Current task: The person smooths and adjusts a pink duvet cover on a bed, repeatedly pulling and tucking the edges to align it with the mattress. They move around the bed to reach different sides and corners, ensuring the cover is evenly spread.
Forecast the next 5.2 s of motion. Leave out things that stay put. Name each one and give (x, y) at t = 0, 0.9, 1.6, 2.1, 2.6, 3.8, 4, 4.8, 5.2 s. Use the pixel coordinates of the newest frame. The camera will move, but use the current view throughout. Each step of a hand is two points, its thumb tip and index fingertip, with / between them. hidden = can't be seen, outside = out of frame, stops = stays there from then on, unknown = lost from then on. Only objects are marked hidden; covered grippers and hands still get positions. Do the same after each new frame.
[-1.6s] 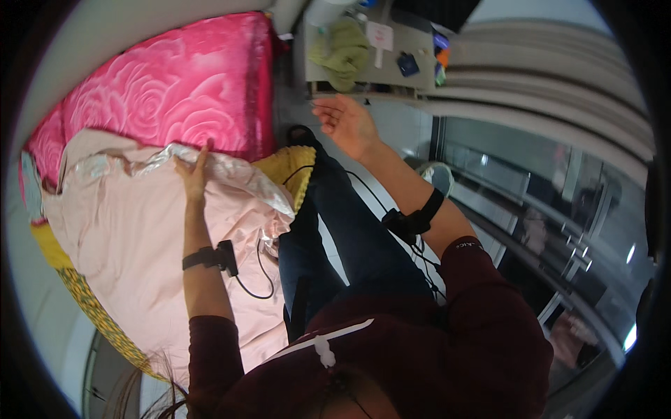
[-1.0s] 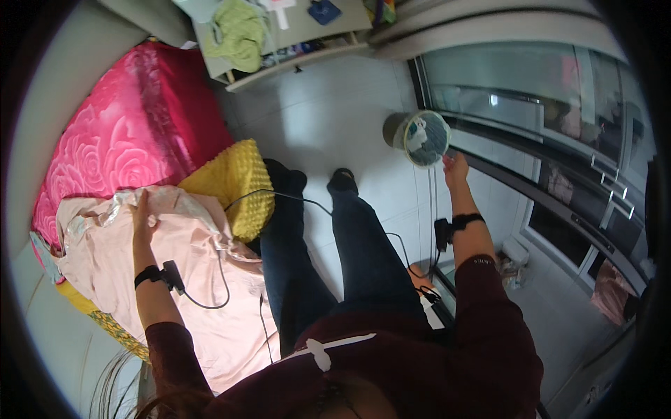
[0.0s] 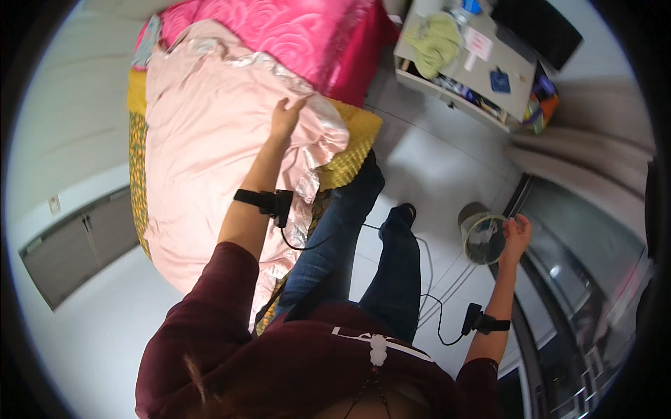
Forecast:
pink duvet cover with satin trim: (220, 152) (230, 170) (222, 165) (219, 165) (234, 149) (238, 143) (238, 143) (234, 135) (233, 134)
left hand: (299, 103)/(286, 101) (284, 124)/(283, 128) (277, 115)/(278, 112) (271, 118)/(276, 115) (334, 82)/(336, 81) (166, 88)/(169, 92) (154, 63)/(152, 72) (147, 42)/(146, 46) (151, 33)/(150, 39)
right hand: (510, 220)/(515, 215) (307, 121)/(314, 109) (292, 90)/(292, 91) (268, 90)/(263, 98) (330, 39)/(334, 31) (226, 14)/(215, 7) (227, 19)/(218, 10) (238, 23)/(232, 13) (240, 25)/(234, 15)

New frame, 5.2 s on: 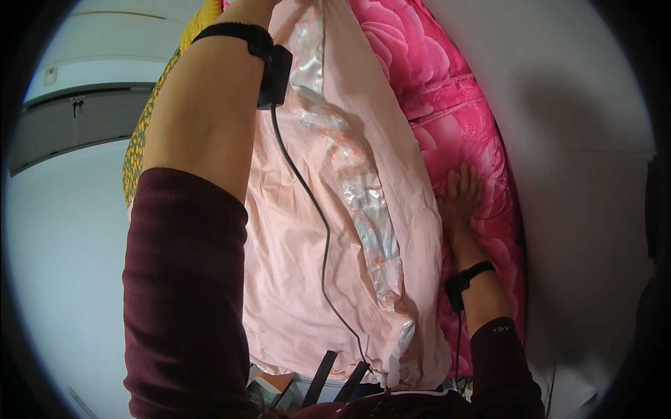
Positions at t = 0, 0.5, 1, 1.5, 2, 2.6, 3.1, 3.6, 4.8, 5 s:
pink duvet cover with satin trim: (299, 225) (293, 215) (294, 216) (289, 211) (294, 215) (305, 244) (302, 227) (303, 236) (312, 264) (313, 264)
left hand: outside (323, 6)/(303, 14) (324, 9)/(308, 14) outside (358, 50)/(335, 62) (370, 52)/(354, 53) (428, 268)/(401, 257) (427, 262)/(422, 259) (421, 382)/(408, 366) (416, 386)/(404, 368)
right hand: (437, 193)/(450, 169) (436, 194)/(448, 171) (438, 197)/(449, 174) (436, 201)/(447, 176) (438, 197)/(448, 173) (440, 195)/(454, 169) (444, 187)/(453, 160) (438, 187)/(453, 163) (426, 326)/(429, 315) (424, 336)/(425, 319)

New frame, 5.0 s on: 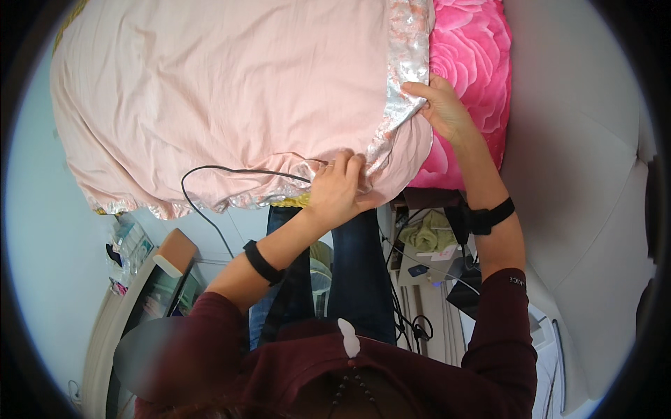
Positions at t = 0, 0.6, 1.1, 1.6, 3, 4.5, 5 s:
pink duvet cover with satin trim: (236, 79) (241, 90) (241, 102) (247, 119) (194, 105) outside outside
left hand: (372, 201)/(357, 162) (350, 220)/(358, 210) (358, 222)/(367, 211) (366, 217)/(368, 202) (185, 192)/(201, 184) (128, 371)/(118, 364) (147, 394)/(141, 396)
right hand: (405, 81)/(401, 72) (414, 94)/(418, 94) (411, 146)/(409, 141) (408, 161)/(430, 162) (491, 201)/(500, 199) (299, 152)/(313, 136) (152, 225)/(151, 217)

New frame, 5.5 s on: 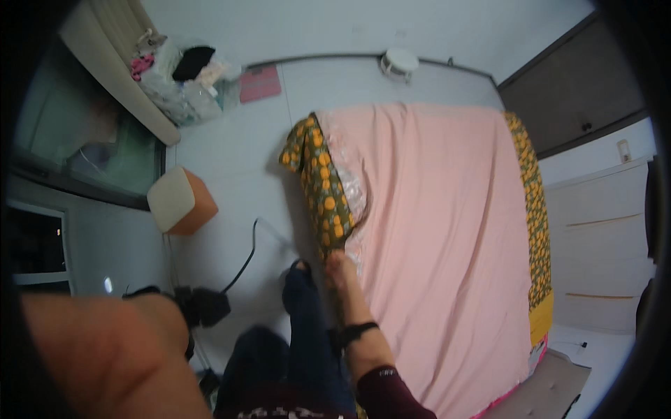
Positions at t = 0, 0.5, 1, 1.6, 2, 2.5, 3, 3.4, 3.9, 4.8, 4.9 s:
pink duvet cover with satin trim: (446, 246) (438, 250) (425, 239) (408, 241) (407, 237) (419, 236) (431, 226) (436, 232) stops
left hand: outside (324, 155)/(319, 159) (336, 147)/(329, 145) (313, 127)/(310, 132) (311, 123)/(309, 126) (311, 113)/(313, 119) (309, 126)/(306, 128) (289, 49)/(289, 53) (366, 11)/(366, 16) (476, 69)/(474, 72) (478, 78)/(476, 80)
right hand: (336, 254)/(335, 259) (374, 259)/(357, 256) (372, 272)/(366, 266) (359, 260)/(355, 255) (338, 269)/(334, 267) (350, 281)/(345, 277) (330, 202)/(326, 200) (352, 157)/(356, 175) (385, 104)/(388, 115) (467, 119)/(468, 133) (473, 125)/(477, 140)

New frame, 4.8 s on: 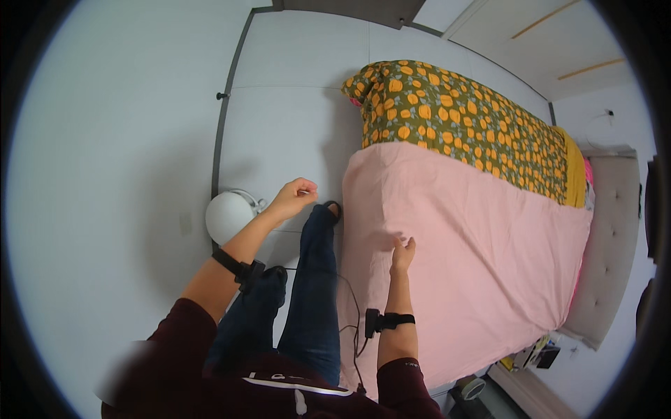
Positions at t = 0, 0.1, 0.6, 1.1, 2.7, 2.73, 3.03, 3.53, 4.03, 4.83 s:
pink duvet cover with satin trim: (461, 267) (461, 267) (461, 267) (427, 216) (450, 164) (454, 166) (471, 301) stops
left hand: (315, 193)/(316, 189) (327, 177)/(327, 174) (348, 147)/(348, 149) (353, 151)/(349, 153) (306, 136)/(305, 137) (310, 128)/(310, 128) (400, 130)/(400, 125) (365, 40)/(368, 39) outside outside
right hand: (394, 238)/(409, 237) (401, 218)/(420, 219) (412, 206)/(425, 208) (416, 158)/(425, 148) (392, 147)/(395, 148) (388, 146)/(392, 146) (396, 155)/(407, 150) (356, 115)/(357, 125) (441, 75)/(442, 89) (517, 63)/(513, 71)

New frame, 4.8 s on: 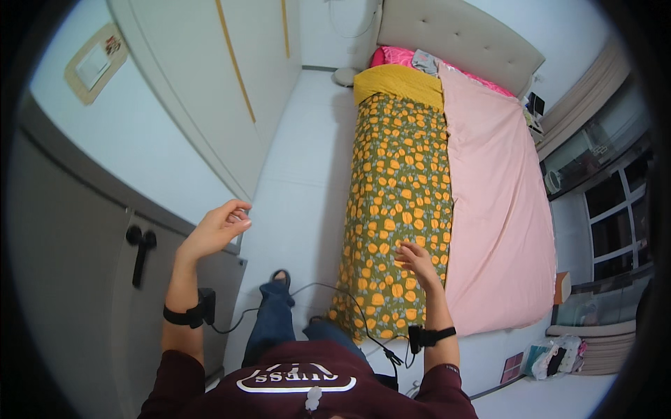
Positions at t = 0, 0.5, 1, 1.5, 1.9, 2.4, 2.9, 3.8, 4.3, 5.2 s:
pink duvet cover with satin trim: (498, 199) (498, 199) (498, 199) (498, 199) (498, 199) (498, 199) (498, 199) (482, 132) (478, 133) (473, 154)
left hand: (248, 222)/(250, 211) (299, 62)/(305, 66) (380, 20)/(382, 26) outside (460, 7)/(462, 12) (463, 21)/(461, 24) (431, 64)/(426, 64) (427, 63)/(426, 65) (417, 57)/(417, 61) (406, 52)/(404, 53)
right hand: (403, 247)/(401, 243) (433, 201)/(431, 201) (431, 145)/(430, 150) (350, 109)/(361, 114) (372, 113)/(374, 119) (427, 132)/(425, 134) (433, 145)/(430, 142) (440, 160)/(440, 157) (434, 154)/(431, 148) (415, 153)/(414, 148)

